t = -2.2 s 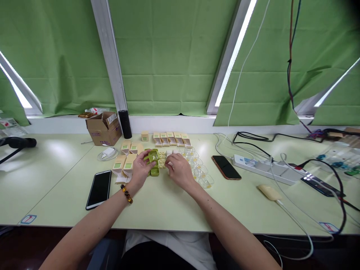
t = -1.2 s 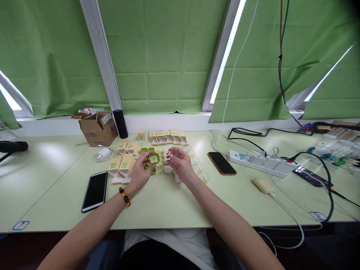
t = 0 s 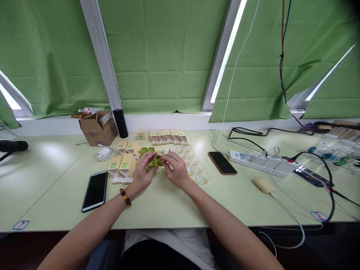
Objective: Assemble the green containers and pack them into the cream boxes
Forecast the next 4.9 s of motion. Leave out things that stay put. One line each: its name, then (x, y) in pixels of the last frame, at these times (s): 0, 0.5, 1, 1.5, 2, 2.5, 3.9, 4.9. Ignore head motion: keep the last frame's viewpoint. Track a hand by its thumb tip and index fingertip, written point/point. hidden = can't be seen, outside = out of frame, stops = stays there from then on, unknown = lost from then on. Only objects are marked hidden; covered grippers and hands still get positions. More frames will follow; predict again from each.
left hand: (157, 166)/(157, 154) (158, 167)/(158, 156) (160, 169)/(157, 156) (156, 164)/(155, 154) (153, 160)/(153, 163) (153, 160)/(153, 163) (158, 164)/(157, 154) (158, 164)/(156, 154)
right hand: (164, 161)/(158, 161) (163, 161)/(159, 163) (162, 162)/(160, 165) (161, 165)/(157, 153) (160, 163)/(161, 154) (160, 165)/(159, 158) (163, 165)/(157, 160) (163, 165)/(155, 162)

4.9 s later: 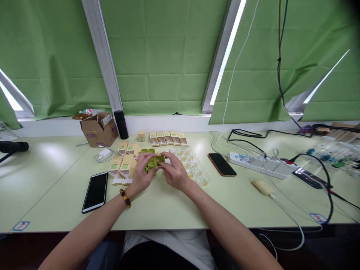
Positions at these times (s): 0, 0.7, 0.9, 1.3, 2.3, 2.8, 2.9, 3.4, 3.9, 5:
green container lid: (159, 160) (159, 160) (159, 160) (161, 156) (159, 160) (154, 160) stops
white rounded insert: hidden hidden hidden hidden hidden (168, 171) (168, 171) (167, 170) (168, 153) (168, 156)
left hand: (158, 165)/(157, 155) (157, 165)/(157, 155) (157, 165)/(157, 154) (156, 165)/(153, 151) (159, 167)/(157, 154) (159, 167)/(155, 154) (159, 168)/(154, 155) (157, 166)/(152, 155) (156, 164)/(150, 154) (154, 165)/(153, 155)
right hand: (164, 166)/(156, 163) (163, 166)/(156, 161) (163, 166)/(156, 163) (164, 160)/(165, 152) (164, 155)/(164, 165) (172, 152)/(171, 155) (170, 156)/(170, 156) (170, 172)/(169, 170) (169, 156)/(166, 149) (165, 160)/(170, 149)

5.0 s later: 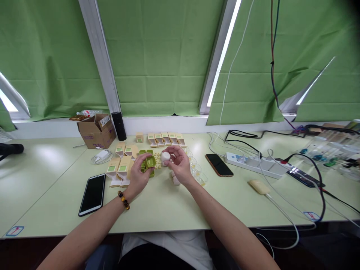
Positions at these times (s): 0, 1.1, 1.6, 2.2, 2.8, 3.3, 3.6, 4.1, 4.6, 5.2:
white rounded insert: (165, 157) (159, 162) (159, 162) (156, 163) stops
right hand: (163, 161)/(168, 150) (157, 165)/(162, 156) (157, 164)/(162, 158) (157, 169)/(154, 158) (158, 168)/(151, 164) (157, 168)/(152, 162) (157, 168)/(151, 162) (157, 169)/(151, 158) (157, 168)/(151, 158) (155, 167)/(157, 157)

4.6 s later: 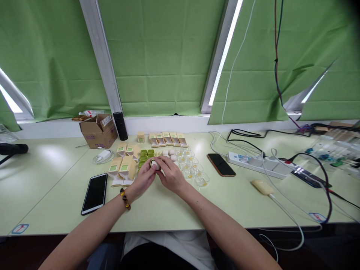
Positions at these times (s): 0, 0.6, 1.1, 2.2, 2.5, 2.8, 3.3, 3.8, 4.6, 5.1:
green container lid: (152, 163) (156, 164) (156, 162) (160, 158) (157, 161) (147, 153) (147, 155) stops
white rounded insert: (154, 164) (155, 164) (156, 162) (162, 163) (161, 164) (149, 153) (148, 155) stops
clear plastic container base: (202, 180) (202, 180) (202, 180) (202, 180) (202, 180) (201, 179) (200, 179) (199, 178) (162, 159) (161, 157)
left hand: (156, 164)/(158, 158) (152, 160)/(158, 160) (153, 164)/(158, 156) (153, 164)/(152, 151) (158, 168)/(157, 154) (146, 155)/(143, 150) (145, 155)/(143, 150) (147, 156)/(145, 150) (145, 156)/(147, 152) (145, 157)/(147, 153)
right hand: (158, 168)/(152, 157) (156, 167)/(158, 157) (159, 166)/(159, 159) (166, 159)/(161, 154) (162, 159)/(159, 157) (165, 149)/(161, 151) (169, 153)/(166, 153) (209, 178)/(203, 177) (163, 155)/(165, 157) (165, 152)/(168, 151)

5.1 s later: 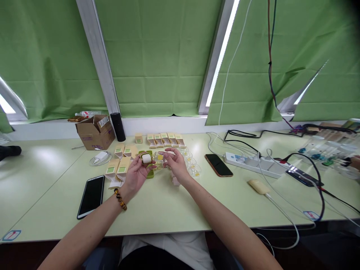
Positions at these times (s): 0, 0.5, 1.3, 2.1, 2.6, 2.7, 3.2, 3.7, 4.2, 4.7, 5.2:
green container lid: (146, 158) (149, 160) (147, 158) (145, 155) (148, 157) (149, 158) (150, 160) (152, 160) (155, 158) (158, 158) (162, 152)
small yellow ring handle: hidden hidden hidden hidden (144, 157) (144, 157) (145, 157) (147, 158) (151, 155) hidden hidden
white rounded insert: (146, 158) (149, 161) (148, 159) (148, 157) hidden hidden hidden hidden hidden hidden (162, 157)
clear plastic container base: (159, 158) (163, 159) (167, 155) (162, 157) (157, 160) (157, 160) (158, 161) (158, 161) (159, 159) (160, 161) (162, 157)
left hand: (143, 158)/(145, 154) (145, 160)/(148, 156) (143, 158)/(146, 153) (146, 159)/(141, 151) (151, 163)/(144, 153) (151, 164)/(145, 154) (153, 166)/(145, 155) (153, 167)/(146, 156) (151, 165)/(145, 154) (154, 167)/(154, 157) (154, 168)/(150, 155)
right hand: (163, 153)/(166, 152) (166, 153)/(164, 153) (174, 146)/(170, 153) (161, 162)/(164, 152) (157, 166)/(160, 156) (157, 167)/(159, 157) (155, 168)/(159, 158) (153, 169)/(157, 158) (155, 166)/(160, 156) (156, 165)/(161, 156) (168, 153)/(164, 149)

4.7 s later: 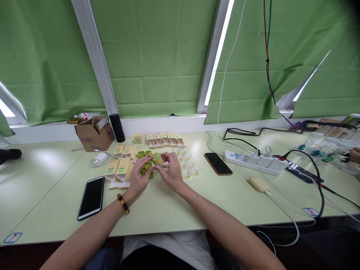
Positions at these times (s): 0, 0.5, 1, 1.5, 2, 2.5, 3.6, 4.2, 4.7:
green container lid: (157, 158) (161, 151) (159, 155) (151, 161) (157, 160) (155, 185) stops
clear plastic container base: (159, 160) (161, 157) (160, 160) (153, 162) (158, 165) (156, 191) stops
cream cardboard box: (150, 140) (150, 140) (150, 140) (150, 140) (150, 140) (150, 140) (159, 141) (159, 148) (155, 158)
left hand: (154, 167)/(153, 157) (153, 168)/(149, 155) (154, 168)/(151, 156) (154, 166)/(149, 156) (148, 165)/(148, 151) (150, 153)/(151, 145) (157, 157)/(155, 143) (154, 169)/(159, 157) (152, 169)/(155, 154)
right hand: (155, 165)/(160, 156) (166, 153)/(163, 149) (165, 154)/(161, 155) (156, 165)/(157, 155) (157, 167)/(159, 155) (157, 195)/(154, 183) (162, 148)/(170, 141) (159, 160)/(166, 148) (161, 169)/(158, 156)

